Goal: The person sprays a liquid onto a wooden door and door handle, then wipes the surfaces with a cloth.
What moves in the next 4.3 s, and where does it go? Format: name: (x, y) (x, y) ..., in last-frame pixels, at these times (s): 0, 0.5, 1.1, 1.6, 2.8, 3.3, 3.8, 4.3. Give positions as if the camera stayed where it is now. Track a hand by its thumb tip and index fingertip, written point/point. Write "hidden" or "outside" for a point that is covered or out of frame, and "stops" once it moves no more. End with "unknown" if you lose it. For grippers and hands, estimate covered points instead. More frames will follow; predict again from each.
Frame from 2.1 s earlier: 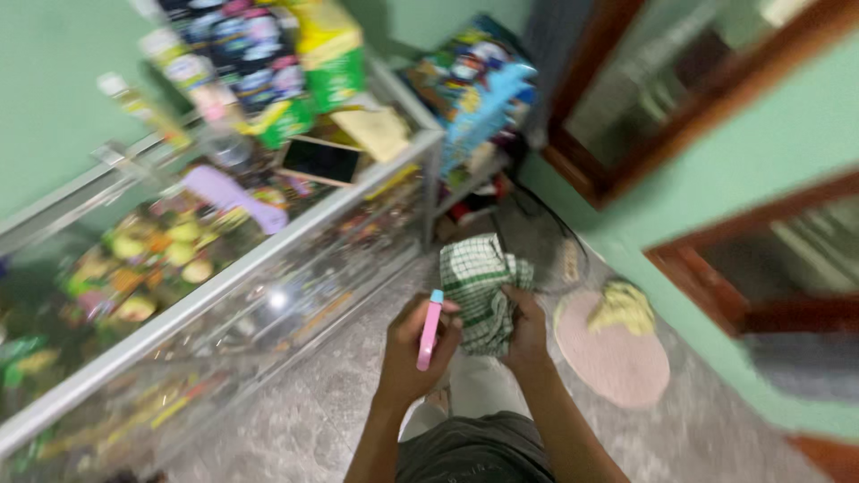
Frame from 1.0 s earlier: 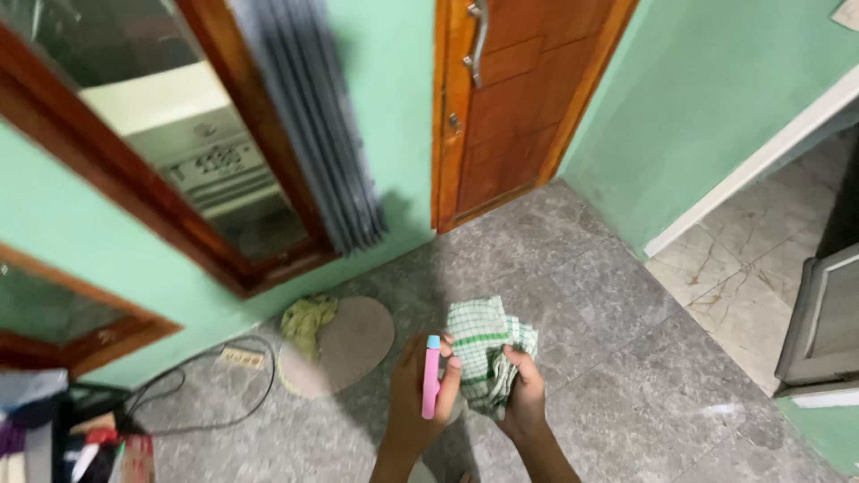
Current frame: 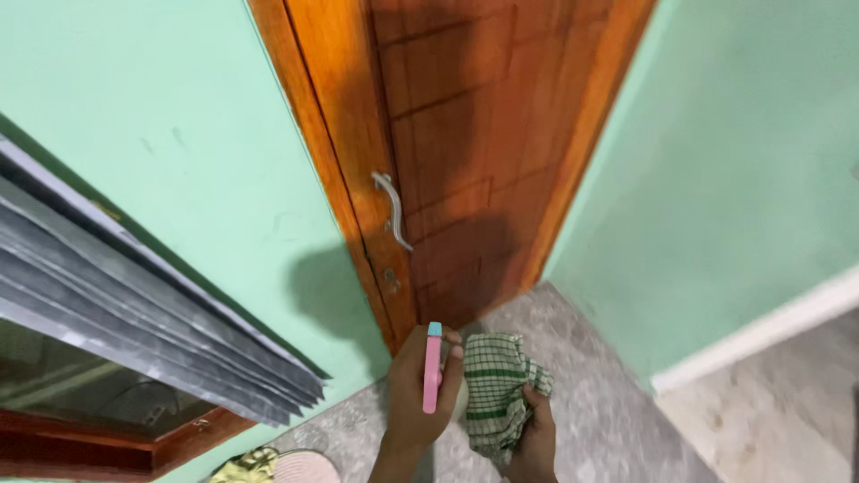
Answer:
spray bottle with pink trigger head: (435, 370) (669, 372) (766, 285) (703, 306) (835, 157) (837, 164) (813, 141) (814, 122)
green and white checked cloth: (501, 389) (630, 383) (657, 346) (746, 47) (837, 43) outside outside outside
left hand: (455, 348)/(452, 343) (684, 336)/(675, 329) (774, 256)/(763, 247) (707, 270)/(696, 267) (855, 138)/(849, 137) (839, 139)/(835, 132) (829, 118)/(816, 116) (833, 99)/(821, 98)
right hand: (527, 387)/(501, 372) (667, 379)/(633, 363) (690, 338)/(655, 325) (767, 52)/(767, 52) (842, 54)/outside (767, 17)/outside (751, 9)/outside outside

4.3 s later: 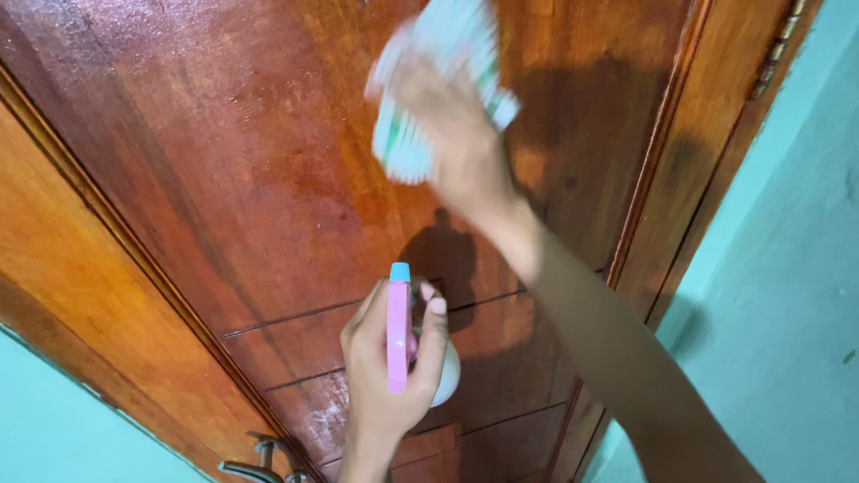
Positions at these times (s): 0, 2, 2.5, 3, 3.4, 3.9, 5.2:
spray bottle with pink trigger head: (404, 335) (99, 445) (163, 438) (131, 472) (215, 436) (247, 440) (528, 392)
green and white checked cloth: (440, 83) (230, 241) (248, 211) (379, 117) (387, 167) (306, 239) (509, 265)
left hand: (438, 301)/(429, 301) (138, 398)/(135, 400) (198, 398)/(195, 399) (173, 419)/(171, 427) (251, 400)/(243, 399) (287, 400)/(280, 398) (545, 364)/(540, 358)
right hand: (404, 156)/(363, 132) (206, 267)/(193, 251) (239, 230)/(230, 218) (365, 104)/(384, 59) (382, 196)/(382, 169) (336, 250)/(323, 234) (513, 267)/(499, 267)

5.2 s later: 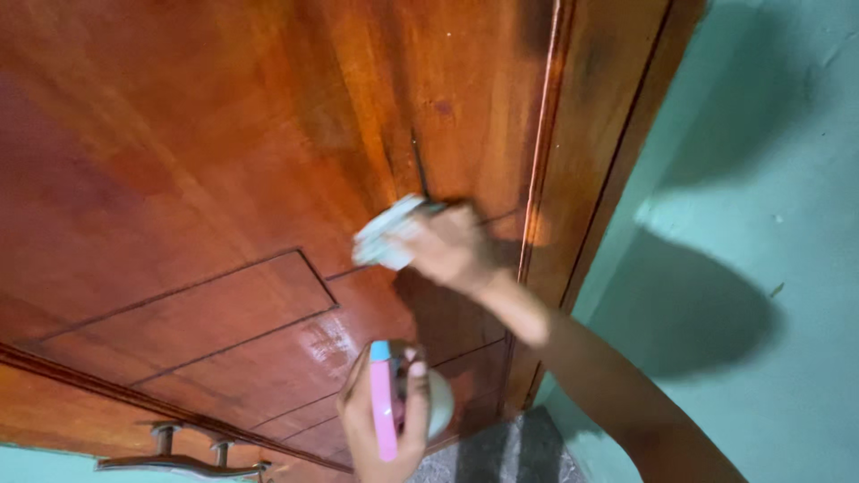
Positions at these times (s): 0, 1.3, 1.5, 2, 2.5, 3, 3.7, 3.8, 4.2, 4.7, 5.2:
spray bottle with pink trigger head: (391, 401) (541, 352) (587, 301) (585, 281) (544, 327) (525, 342) (482, 375) (469, 389) (432, 429) (353, 477) outside
green and white checked cloth: (392, 233) (638, 154) (686, 116) (638, 66) (595, 22) (588, 103) (490, 259) (510, 266) (441, 298) (378, 274) (135, 411)
left hand: (417, 364)/(411, 356) (566, 335)/(555, 327) (613, 277)/(600, 280) (616, 251)/(604, 248) (567, 292)/(559, 289) (548, 311)/(541, 309) (496, 351)/(491, 353) (484, 363)/(478, 364) (444, 400)/(434, 404) (366, 454)/(353, 453) outside
right hand: (398, 236)/(379, 237) (658, 154)/(674, 127) (689, 113)/(717, 79) (596, 31)/outside (583, 82)/(592, 64) (568, 158)/(577, 151) (488, 272)/(479, 259) (505, 273)/(496, 259) (425, 322)/(412, 319) (370, 304)/(362, 291) (151, 411)/(140, 396)

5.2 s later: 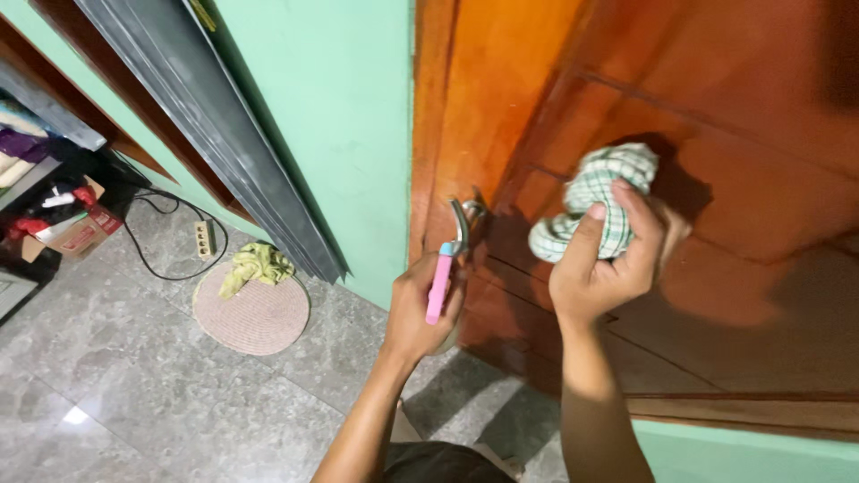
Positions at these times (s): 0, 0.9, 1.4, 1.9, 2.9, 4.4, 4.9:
spray bottle with pink trigger head: (440, 286) (436, 308) (387, 343) (358, 295) (363, 288) (358, 251) (351, 240)
green and white checked cloth: (597, 201) (567, 280) (456, 235) (449, 201) (460, 212) outside outside
left hand: (462, 284)/(457, 273) (448, 306)/(434, 306) (406, 330)/(402, 324) (380, 285)/(378, 276) (387, 282)/(384, 276) (386, 238)/(384, 235) (378, 228)/(377, 224)
right hand: (606, 212)/(626, 195) (613, 274)/(625, 260) (450, 238)/(475, 228) (450, 201)/(472, 197) (458, 214)/(479, 205) outside outside

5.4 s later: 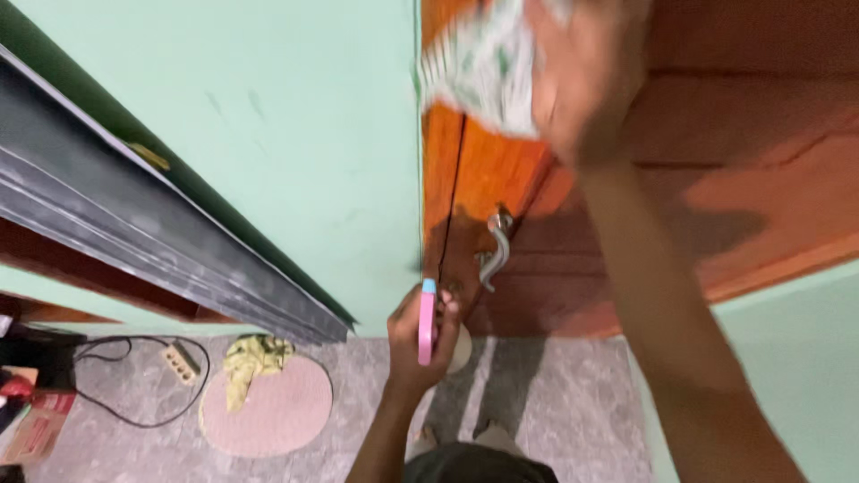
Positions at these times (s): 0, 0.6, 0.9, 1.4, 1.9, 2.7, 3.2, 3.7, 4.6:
spray bottle with pink trigger head: (429, 325) (432, 370) (433, 397) (446, 435) outside outside outside outside outside
green and white checked cloth: (500, 59) (498, 232) (496, 249) (537, 373) (691, 437) outside outside outside outside
wooden door with metal handle: (685, 134) (623, 224) (635, 248) (674, 289) (697, 328) (734, 461) outside outside outside
left hand: (451, 301)/(446, 300) (453, 356)/(449, 358) (456, 381)/(455, 378) (471, 418)/(467, 412) outside outside outside outside outside

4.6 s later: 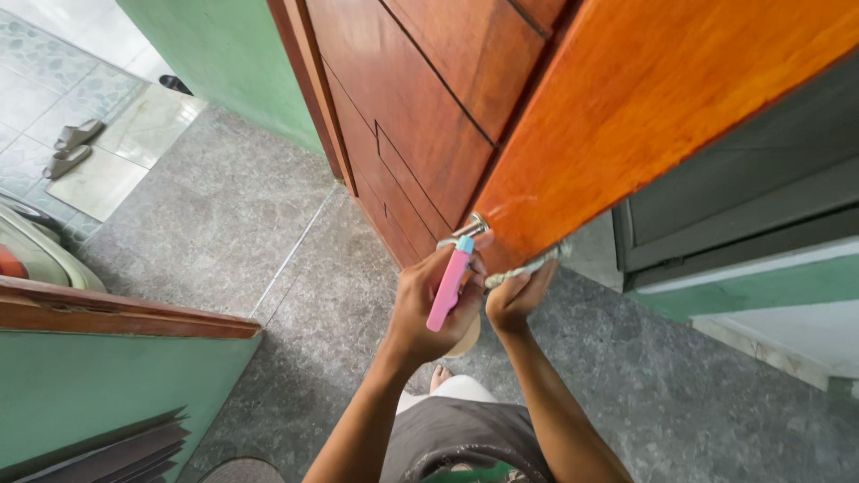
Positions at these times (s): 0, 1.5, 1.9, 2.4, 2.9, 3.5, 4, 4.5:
spray bottle with pink trigger head: (451, 287) (566, 134) outside outside outside outside outside outside
green and white checked cloth: (530, 266) (619, 192) (572, 202) (783, 20) outside outside outside outside
wooden door with metal handle: (503, 107) outside outside stops
left hand: (478, 281)/(480, 267) (586, 137)/(597, 115) outside outside outside outside outside outside
right hand: (530, 269)/(562, 241) (645, 185)/(654, 184) (616, 179)/(625, 180) (750, 51)/(793, 32) outside outside outside (742, 19)/(771, 6)

